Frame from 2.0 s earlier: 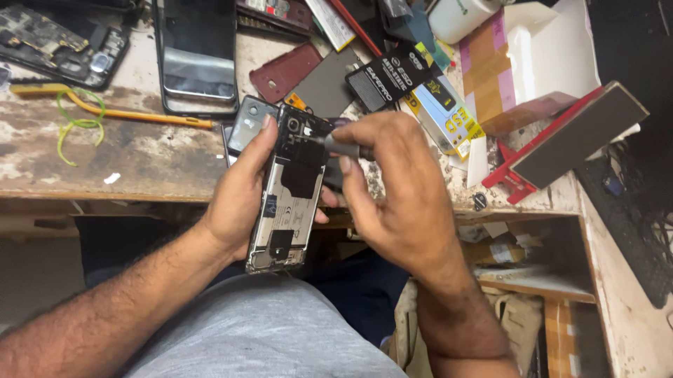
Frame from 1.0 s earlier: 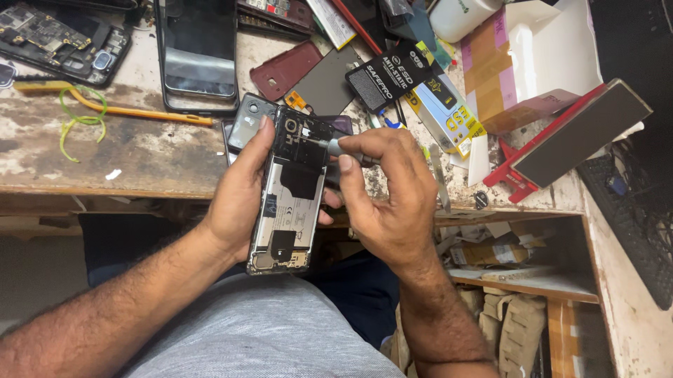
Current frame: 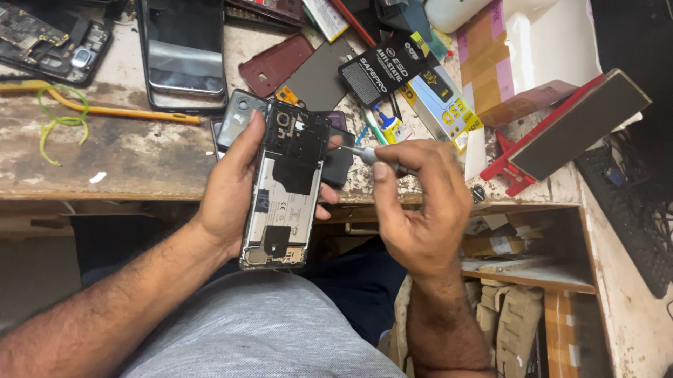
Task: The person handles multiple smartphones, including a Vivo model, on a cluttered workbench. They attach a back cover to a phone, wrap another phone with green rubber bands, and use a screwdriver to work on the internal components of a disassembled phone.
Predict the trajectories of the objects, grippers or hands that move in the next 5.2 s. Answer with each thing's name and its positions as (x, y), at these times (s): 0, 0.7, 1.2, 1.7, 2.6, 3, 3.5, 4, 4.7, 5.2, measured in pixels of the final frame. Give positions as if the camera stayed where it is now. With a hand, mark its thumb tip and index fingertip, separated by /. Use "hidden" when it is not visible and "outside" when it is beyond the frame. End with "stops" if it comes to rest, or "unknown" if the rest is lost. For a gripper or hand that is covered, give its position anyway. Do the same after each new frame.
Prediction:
gray precision screwdriver: (374, 156) (356, 150) (352, 149) (365, 145) (362, 138) (357, 132) (360, 132) (363, 158) (376, 144) (364, 141)
left hand: (251, 113)/(326, 126) (254, 120)/(331, 140) (257, 123)/(330, 145) (256, 122)/(331, 136) (256, 123)/(325, 133) (250, 117)/(322, 131) (249, 113)/(320, 129) (258, 119)/(333, 138) (252, 119)/(329, 128) (256, 122)/(325, 131)
right hand: (382, 162)/(387, 150) (362, 158)/(365, 147) (356, 164)/(359, 150) (369, 148)/(373, 138) (359, 155)/(370, 117) (354, 152)/(359, 115) (351, 133)/(362, 117) (357, 158)/(361, 144) (369, 149)/(377, 136) (368, 153)/(366, 130)

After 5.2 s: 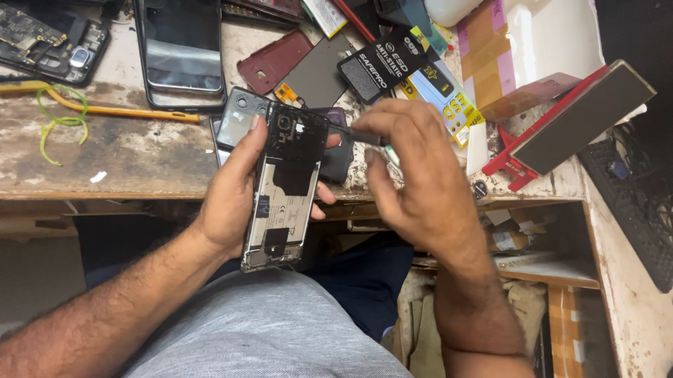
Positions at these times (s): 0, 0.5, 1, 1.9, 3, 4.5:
gray precision screwdriver: (363, 136) (368, 131) (379, 135) (376, 157) (376, 145) (364, 146)
right hand: (367, 148)/(365, 126) (366, 139)/(370, 105) (376, 139)/(381, 128) (369, 162)/(375, 150) (370, 151)/(397, 108) (366, 153)/(368, 140)

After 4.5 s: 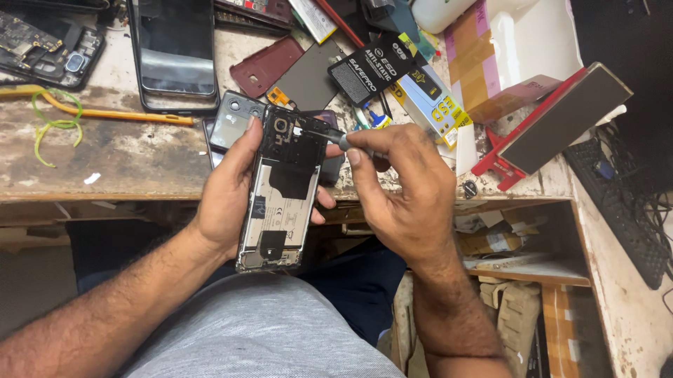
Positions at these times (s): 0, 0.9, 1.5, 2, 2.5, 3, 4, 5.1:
gray precision screwdriver: (353, 145) (344, 132) (337, 126) (371, 132) (359, 148) (340, 133) (338, 136) (349, 135)
left hand: (251, 118)/(322, 127) (258, 126)/(321, 134) (255, 120)/(321, 133) (242, 116)/(312, 129) (252, 118)/(322, 131) (262, 122)/(328, 141) (271, 130)/(329, 157) (275, 131)/(333, 158)
right hand: (356, 151)/(358, 139) (330, 148)/(351, 106) (333, 132)/(338, 109) (366, 134)/(369, 120) (354, 148)/(358, 136) (334, 139)/(340, 125) (322, 147)/(335, 118) (336, 137)/(348, 101)

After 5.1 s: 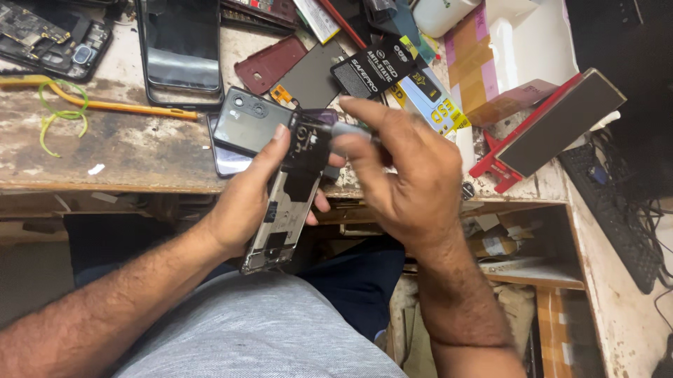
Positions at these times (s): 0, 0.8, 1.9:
gray precision screwdriver: (350, 132) (343, 124) (361, 154)
left hand: (277, 128)/(333, 157) (269, 121)/(328, 142) (268, 116)/(333, 138)
right hand: (338, 135)/(350, 99) (340, 130)/(349, 98) (357, 160)/(360, 147)

